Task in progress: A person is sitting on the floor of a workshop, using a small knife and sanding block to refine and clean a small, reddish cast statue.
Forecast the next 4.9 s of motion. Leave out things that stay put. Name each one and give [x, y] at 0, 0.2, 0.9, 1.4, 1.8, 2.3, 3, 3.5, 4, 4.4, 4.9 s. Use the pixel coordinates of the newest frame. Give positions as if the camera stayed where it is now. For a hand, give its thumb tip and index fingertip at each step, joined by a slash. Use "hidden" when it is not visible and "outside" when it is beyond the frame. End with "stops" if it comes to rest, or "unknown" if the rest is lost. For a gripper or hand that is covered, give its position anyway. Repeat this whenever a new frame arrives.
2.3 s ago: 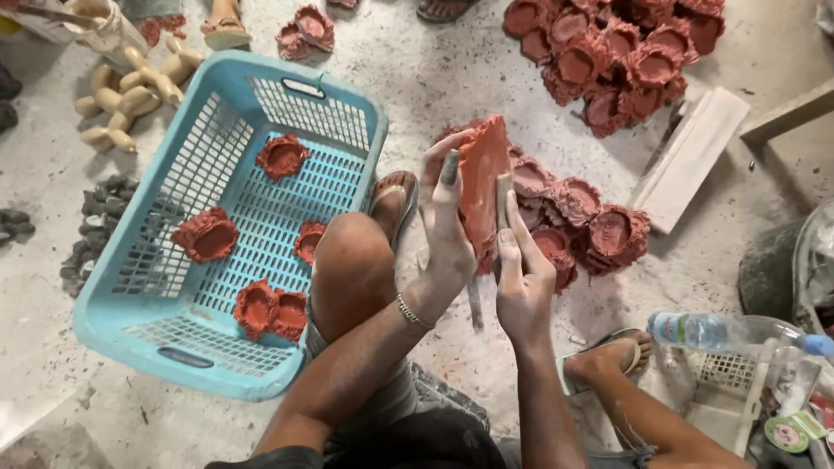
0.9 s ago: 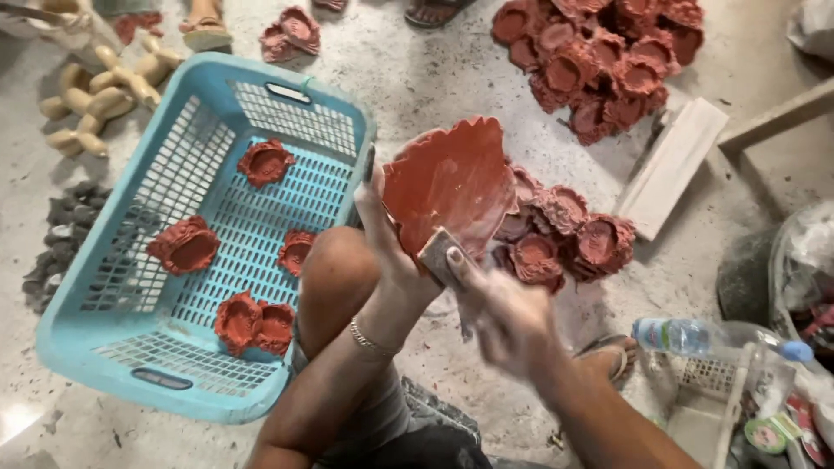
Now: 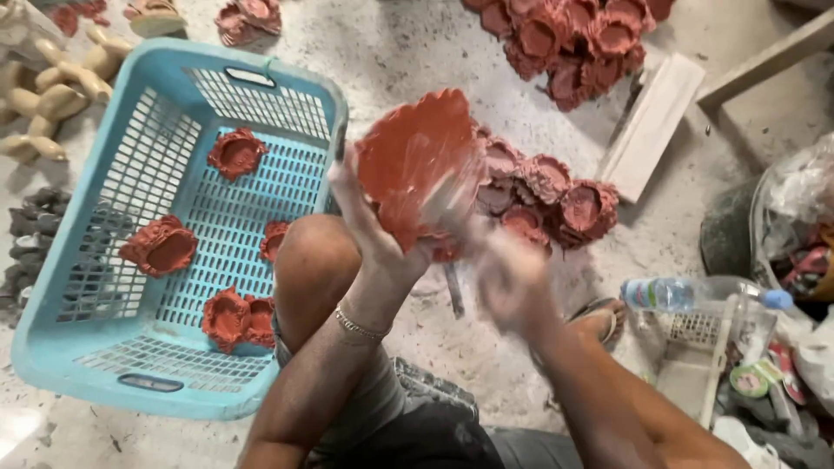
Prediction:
reddish cast statue with flat base: [420, 165] [416, 154] [442, 173] [458, 182] [453, 159] [468, 169] [470, 172] [472, 170] [477, 172] [475, 169] [465, 166]
flat gray sanding stick: [450, 208] [427, 232] [466, 188] [487, 149] [469, 235] [481, 244] [476, 252] [478, 243] [485, 217] [480, 230] [449, 224]
left hand: [445, 223]/[345, 159] [419, 180]/[330, 114] [383, 177]/[369, 137] [454, 165]/[451, 120] [476, 167]/[457, 111] [510, 184]/[492, 123] [491, 192]/[490, 127] [498, 182]/[491, 120] [479, 174]/[484, 126] [477, 162]/[484, 120] [441, 139]/[473, 104]
right hand: [488, 247]/[476, 273] [449, 277]/[434, 246] [482, 234]/[462, 197] [495, 175]/[487, 126] [479, 255]/[449, 239] [486, 248]/[473, 215] [478, 266]/[485, 210] [491, 263]/[476, 224] [503, 244]/[498, 205] [486, 261]/[465, 256] [461, 270]/[443, 262]

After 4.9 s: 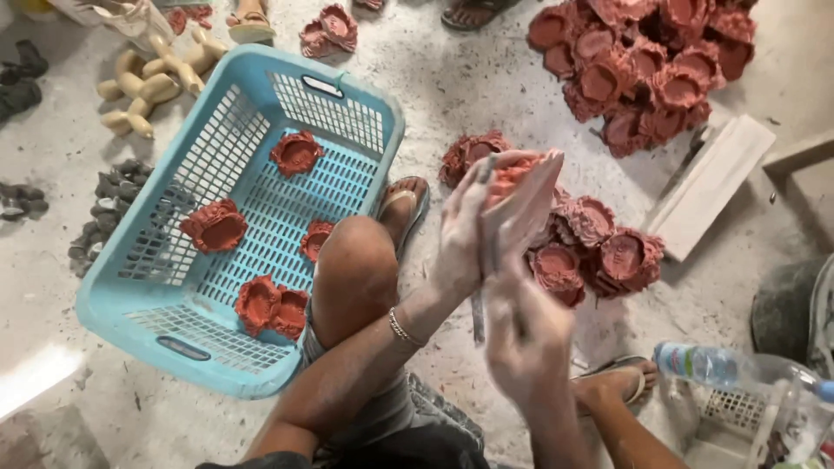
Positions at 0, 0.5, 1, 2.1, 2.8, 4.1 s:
reddish cast statue with flat base: [519, 202] [509, 189] [518, 203] [510, 212] [536, 213] [522, 226]
flat gray sanding stick: [494, 254] [478, 247] [518, 220] [514, 215] [505, 232] [517, 239]
left hand: [501, 174]/[535, 147] [475, 170]/[507, 140] [483, 174]/[504, 133] [488, 167]/[508, 153] [502, 176]/[509, 196] [501, 182]/[543, 182]
right hand: [499, 300]/[482, 290] [486, 295]/[492, 242] [527, 260]/[531, 217] [520, 255]/[507, 237] [501, 258]/[512, 216] [513, 266]/[530, 222]

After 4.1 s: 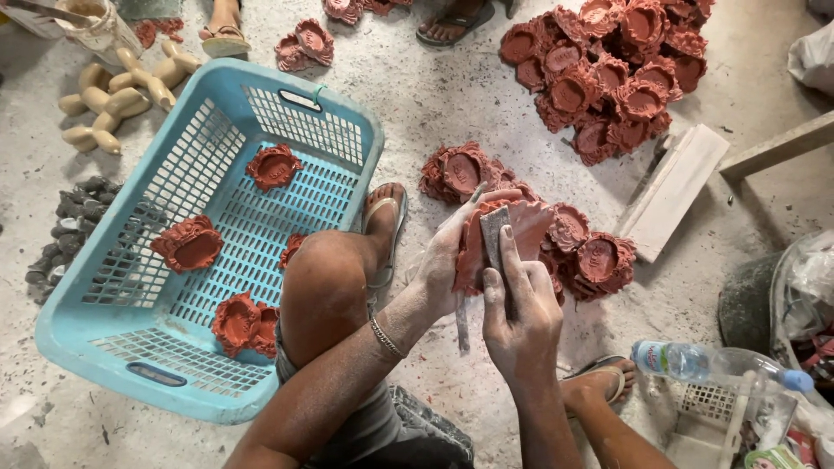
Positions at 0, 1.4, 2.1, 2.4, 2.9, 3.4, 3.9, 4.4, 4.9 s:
reddish cast statue with flat base: [502, 237] [490, 232] [481, 231] [475, 223] [468, 212] [465, 211] [448, 199] [456, 203] [462, 216]
flat gray sanding stick: [498, 250] [482, 247] [498, 231] [474, 274] [487, 257] [496, 242] [450, 292] [491, 252] [496, 260]
left hand: [480, 196]/[520, 195] [480, 199]/[502, 181] [462, 197]/[486, 179] [447, 190]/[470, 172] [439, 210]/[446, 196] [437, 198]/[448, 181] [427, 180]/[447, 157] [430, 192]/[458, 164] [423, 228]/[427, 191]
right hand: [494, 276]/[510, 233] [484, 273]/[490, 234] [499, 263]/[505, 232] [475, 301]/[463, 317] [483, 283]/[471, 272] [500, 267]/[492, 233] [446, 319]/[430, 300] [498, 279]/[485, 273] [495, 279]/[493, 277]

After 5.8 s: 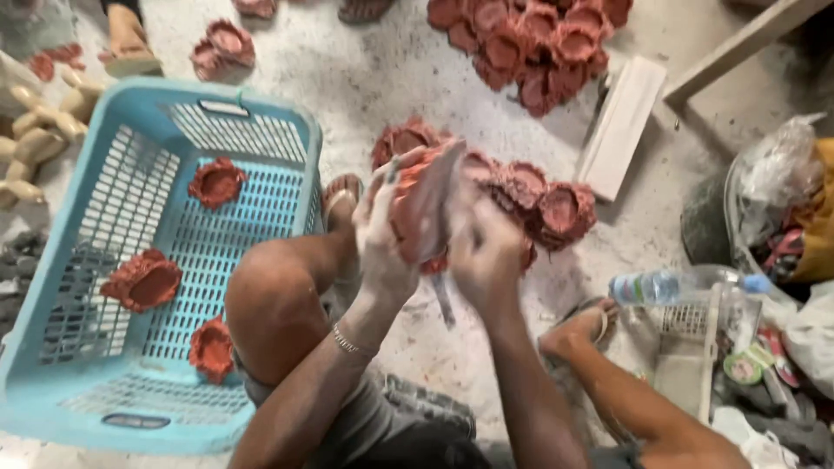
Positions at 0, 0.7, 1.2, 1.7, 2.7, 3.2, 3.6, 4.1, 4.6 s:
reddish cast statue with flat base: [424, 203] [484, 210] [495, 210] [442, 193] [434, 188] [436, 193] [432, 194] [440, 193] [429, 197]
flat gray sanding stick: [461, 202] [539, 220] [564, 232] [492, 229] [439, 270] [462, 245] [447, 260] [492, 206] [431, 281]
left hand: [396, 160]/[410, 137] [484, 231]/[489, 172] [472, 197]/[476, 186] [428, 214]/[430, 179] [393, 202]/[421, 166] [396, 195]/[414, 169] [392, 218]/[390, 180] [438, 210]/[377, 190] [438, 245]/[377, 211]
right hand: [459, 213]/[456, 209] [518, 227]/[525, 213] [541, 241]/[543, 229] [480, 274]/[464, 278] [472, 286]/[448, 285] [471, 281]/[454, 270] [466, 288]/[462, 253] [487, 261]/[467, 255] [479, 276]/[459, 288]

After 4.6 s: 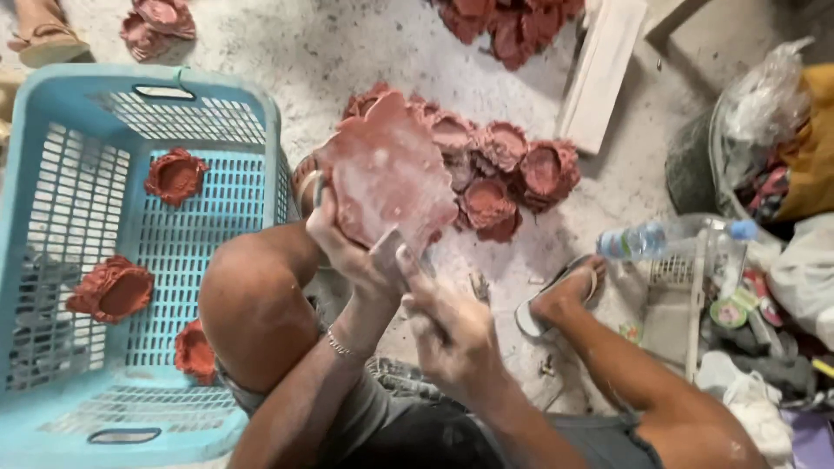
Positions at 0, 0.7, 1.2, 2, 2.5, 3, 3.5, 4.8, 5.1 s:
reddish cast statue with flat base: [388, 172] [369, 157] [365, 159] [458, 172] [406, 160] [402, 159] [381, 159] [398, 167] [396, 165]
flat gray sanding stick: [399, 267] [442, 196] [415, 227] [536, 149] [429, 239] [461, 160] [451, 193] [434, 232] [419, 266]
left hand: [403, 226]/[333, 193] [381, 211]/[309, 167] [390, 190]/[295, 186] [429, 177]/[450, 181] [408, 167]/[402, 148] [379, 175]/[376, 150] [389, 201]/[379, 161] [423, 207]/[392, 175] [378, 190]/[382, 162]
right hand: [449, 257]/[431, 271] [448, 247]/[423, 254] [448, 236]/[427, 237] [514, 161]/[504, 151] [438, 253]/[428, 222] [465, 217]/[450, 213] [454, 216]/[447, 185] [444, 244]/[427, 221] [434, 267]/[436, 230]

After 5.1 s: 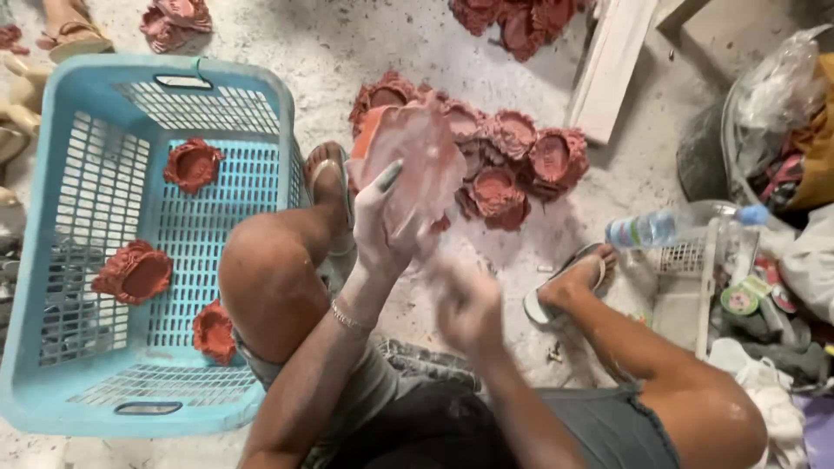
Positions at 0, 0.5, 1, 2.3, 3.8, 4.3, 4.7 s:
reddish cast statue with flat base: [408, 163] [446, 188] [453, 160] [377, 166] [361, 167] [363, 161] [408, 146]
flat gray sanding stick: [430, 254] [522, 181] [504, 205] [424, 207] [424, 189] [459, 193] [462, 196]
left hand: [391, 186]/[395, 160] [409, 210]/[388, 163] [457, 170]/[459, 132] [360, 170]/[383, 111] [305, 180]/[351, 107] [274, 167]/[330, 83] [310, 184]/[356, 107]
right hand: [444, 254]/[446, 220] [492, 203]/[488, 195] [498, 202]/[469, 213] [423, 249]/[405, 248] [437, 240]/[421, 242] [467, 207]/[439, 185] [439, 205]/[434, 206]

